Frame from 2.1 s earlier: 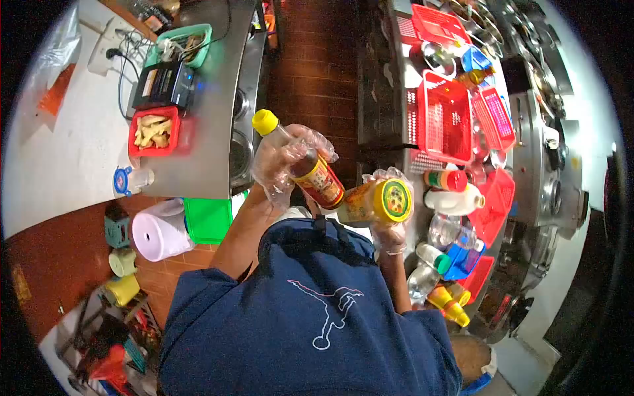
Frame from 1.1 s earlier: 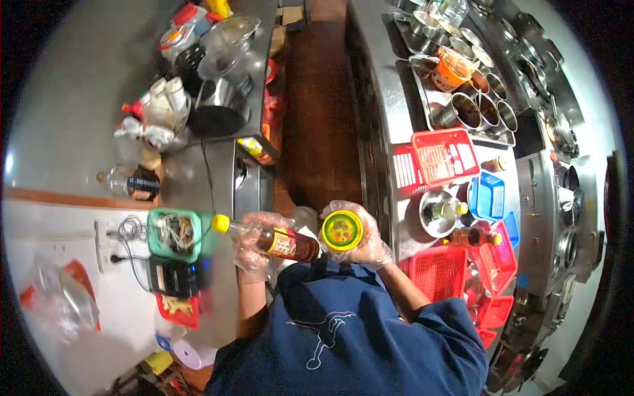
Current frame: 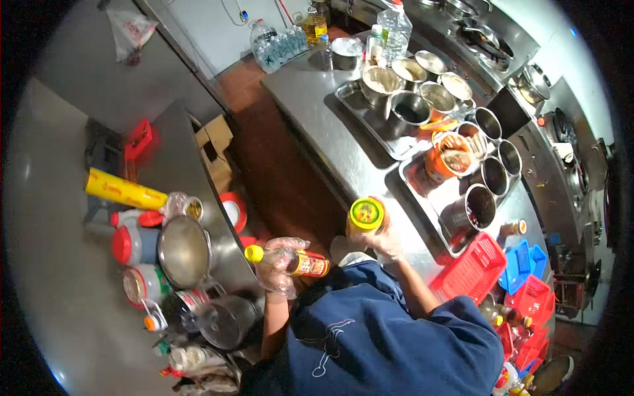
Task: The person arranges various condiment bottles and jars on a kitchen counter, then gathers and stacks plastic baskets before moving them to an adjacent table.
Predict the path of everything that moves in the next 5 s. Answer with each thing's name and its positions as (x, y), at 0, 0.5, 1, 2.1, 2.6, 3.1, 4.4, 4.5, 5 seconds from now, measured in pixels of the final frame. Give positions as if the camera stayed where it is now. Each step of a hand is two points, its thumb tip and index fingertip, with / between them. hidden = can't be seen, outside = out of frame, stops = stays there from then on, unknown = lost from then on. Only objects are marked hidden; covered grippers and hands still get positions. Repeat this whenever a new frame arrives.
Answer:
oil bottle with red label and yellow cap: (291, 260) (294, 147) (302, 97) (364, 85) (366, 94) stops
yellow jar with yellow-green lid: (365, 218) (367, 100) (350, 86) stops
left hand: (289, 258)/(292, 244) (296, 128)/(301, 124) (306, 80)/(314, 82) (372, 78)/(374, 76) (376, 90)/(379, 82) (364, 103)/(360, 87) (484, 332)/(505, 312) (484, 331)/(504, 312) (497, 328)/(511, 310)
right hand: (360, 238)/(371, 198) (356, 101)/(373, 88) (342, 91)/(361, 75) (360, 164)/(380, 170) (358, 186)/(372, 199) (362, 239)/(375, 250) (424, 369)/(422, 370) (428, 368)/(427, 369) (510, 336)/(520, 340)

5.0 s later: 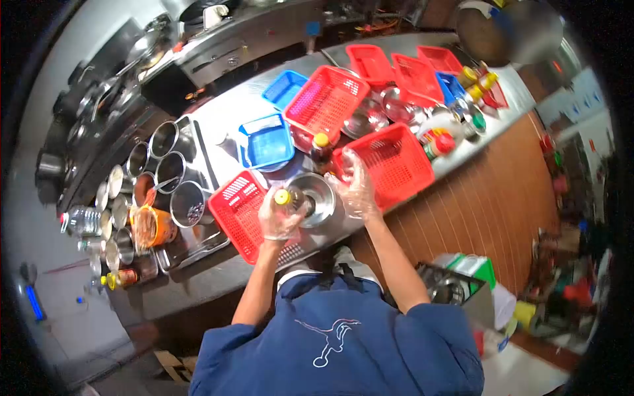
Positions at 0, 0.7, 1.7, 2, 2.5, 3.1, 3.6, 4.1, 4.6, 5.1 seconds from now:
clear bottle with green label and yellow cap: (293, 201) (237, 297) (179, 349) (166, 344) (136, 317) (128, 300) (131, 275) stops
dark sauce bottle with orange-yellow cap: (321, 153) (322, 161) (153, 293) (120, 282) (113, 273) stops
left hand: (304, 207)/(281, 186) (238, 307)/(215, 307) (175, 357)/(167, 360) (160, 349)/(152, 352) (129, 319)/(119, 319) (122, 304)/(110, 298) (126, 279)/(112, 275) (130, 276)/(117, 275) (201, 296)/(192, 287) (329, 293)/(331, 284)
right hand: (329, 178)/(347, 153) (315, 151)/(312, 143) (140, 288)/(141, 286) (112, 284)/(112, 279) (107, 280)/(108, 276) (112, 280)/(105, 264) (158, 294)/(158, 284) (191, 306)/(197, 299) (283, 318)/(287, 313) (359, 313)/(361, 308)

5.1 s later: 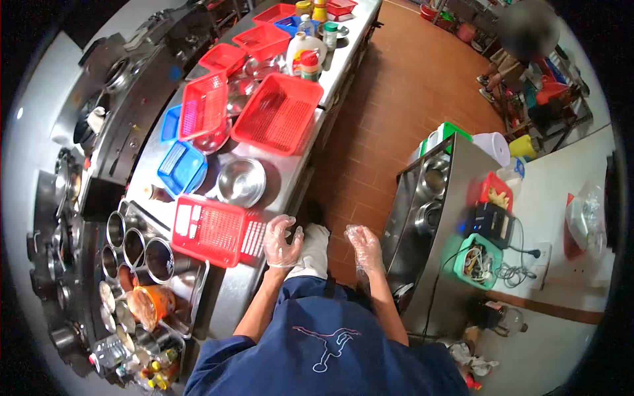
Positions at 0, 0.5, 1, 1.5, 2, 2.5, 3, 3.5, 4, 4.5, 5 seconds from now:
seasoning jar with red lid and green label: (309, 66) (309, 66) (308, 64) (314, 59) (313, 60) (302, 192) (320, 331) (223, 379) (165, 366) (169, 357) (171, 356)
white shaker jar with green lid: (330, 36) (330, 36) (330, 36) (330, 33) (340, 34) (304, 107) (264, 281) (213, 320) (179, 323) (150, 340) (154, 340)
left hand: (299, 231)/(292, 220) (318, 90)/(305, 80) (322, 67)/(297, 57) (323, 53)/(307, 52) (319, 53)/(297, 61) (309, 175)/(284, 199) (319, 328)/(318, 349) (219, 373)/(217, 387) (161, 357)/(157, 369) (166, 350)/(160, 361) (174, 354)/(162, 363)
right hand: (350, 234)/(350, 230) (389, 135)/(389, 133) (367, 69)/(368, 65) (329, 37)/(336, 24) (335, 37)/(339, 28) (310, 113)/(293, 93) (278, 290)/(246, 289) (222, 333)/(196, 325) (183, 340)/(164, 322) (155, 353)/(137, 338) (158, 352)/(145, 340)

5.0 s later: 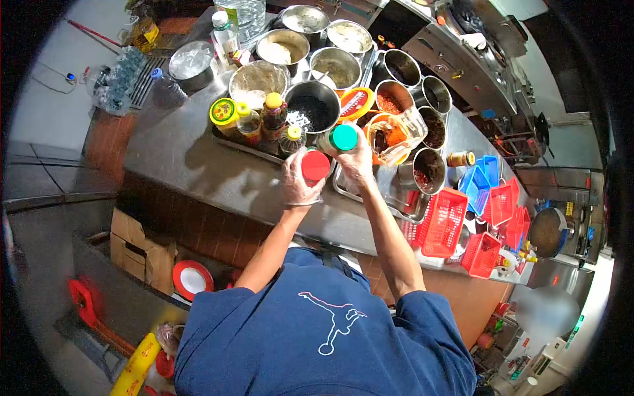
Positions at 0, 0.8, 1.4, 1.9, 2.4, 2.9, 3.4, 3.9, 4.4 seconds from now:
white plastic jug: (504, 262) (504, 262) (504, 262) (504, 262) (504, 262) (504, 262) (504, 262) (505, 269) (504, 285)
left hand: (323, 175)/(304, 149) (320, 179)/(300, 158) (393, 276)/(391, 275) (428, 332)/(427, 330) (452, 329)/(452, 326) (497, 299)/(499, 293) (501, 275)/(499, 270) (507, 278)/(504, 277) (505, 295)/(505, 290)
right hand: (328, 149)/(345, 126) (332, 158)/(353, 129) (407, 277)/(406, 271) (434, 333)/(435, 331) (447, 333)/(446, 331) (481, 323)/(480, 321) (511, 282)/(513, 277) (510, 260)/(517, 253) (513, 265)/(519, 261)

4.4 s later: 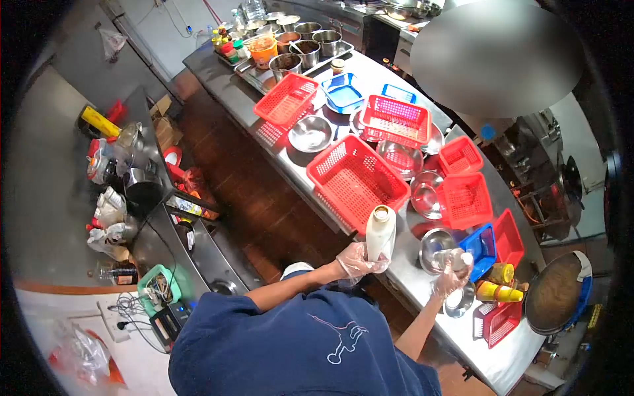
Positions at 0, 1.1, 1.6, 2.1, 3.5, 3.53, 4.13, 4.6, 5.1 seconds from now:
white plastic jug: (380, 236) (202, 136) (189, 97) (185, 67) (207, 42) stops
small clear bottle with white cap: (453, 260) (238, 92) (235, 55) (234, 52) (240, 59) (240, 59) (240, 59) hidden hidden
left hand: (381, 265)/(386, 257) (208, 146)/(209, 142) (193, 103)/(195, 102) (185, 75)/(187, 73) (201, 51)/(198, 51) (200, 51)/(196, 50) (206, 100)/(206, 100) (205, 152)/(210, 149) (244, 223)/(252, 216)
right hand: (448, 258)/(467, 258) (236, 90)/(248, 80) (234, 55)/(242, 46) (232, 51)/(241, 46) (220, 74)/(228, 75) (219, 76)/(226, 77) (205, 139)/(210, 143) (196, 191)/(200, 194) (237, 265)/(241, 270)

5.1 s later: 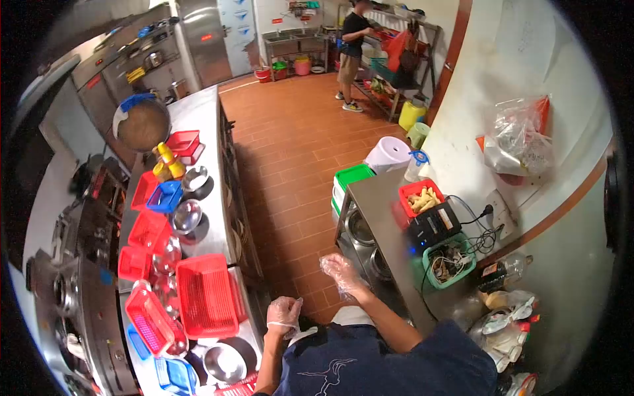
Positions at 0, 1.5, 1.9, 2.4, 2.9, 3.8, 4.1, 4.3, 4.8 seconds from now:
tall yellow bottle: (171, 161) (171, 161) (171, 161) (167, 161) (168, 163) (193, 129) (220, 125) (244, 127) (310, 150)
small dark jar with red lid: hidden (175, 159) (175, 159) (175, 159) (175, 159) (186, 155) (203, 146) (223, 149) (255, 186)
left hand: (302, 302)/(296, 308) (181, 157)/(165, 163) (175, 154)/(159, 164) (172, 152)/(162, 160) (170, 154)/(164, 162) (188, 121)/(182, 130) (214, 116)/(210, 125) (237, 118)/(235, 126) (305, 138)/(311, 151)
right hand: (326, 267)/(323, 263) (268, 146)/(269, 147) (233, 131)/(233, 132) (206, 144)/(205, 144) (179, 150)/(171, 152) (195, 159)/(184, 167) (213, 160)/(202, 174) (240, 163)/(230, 182) (266, 166)/(263, 186)

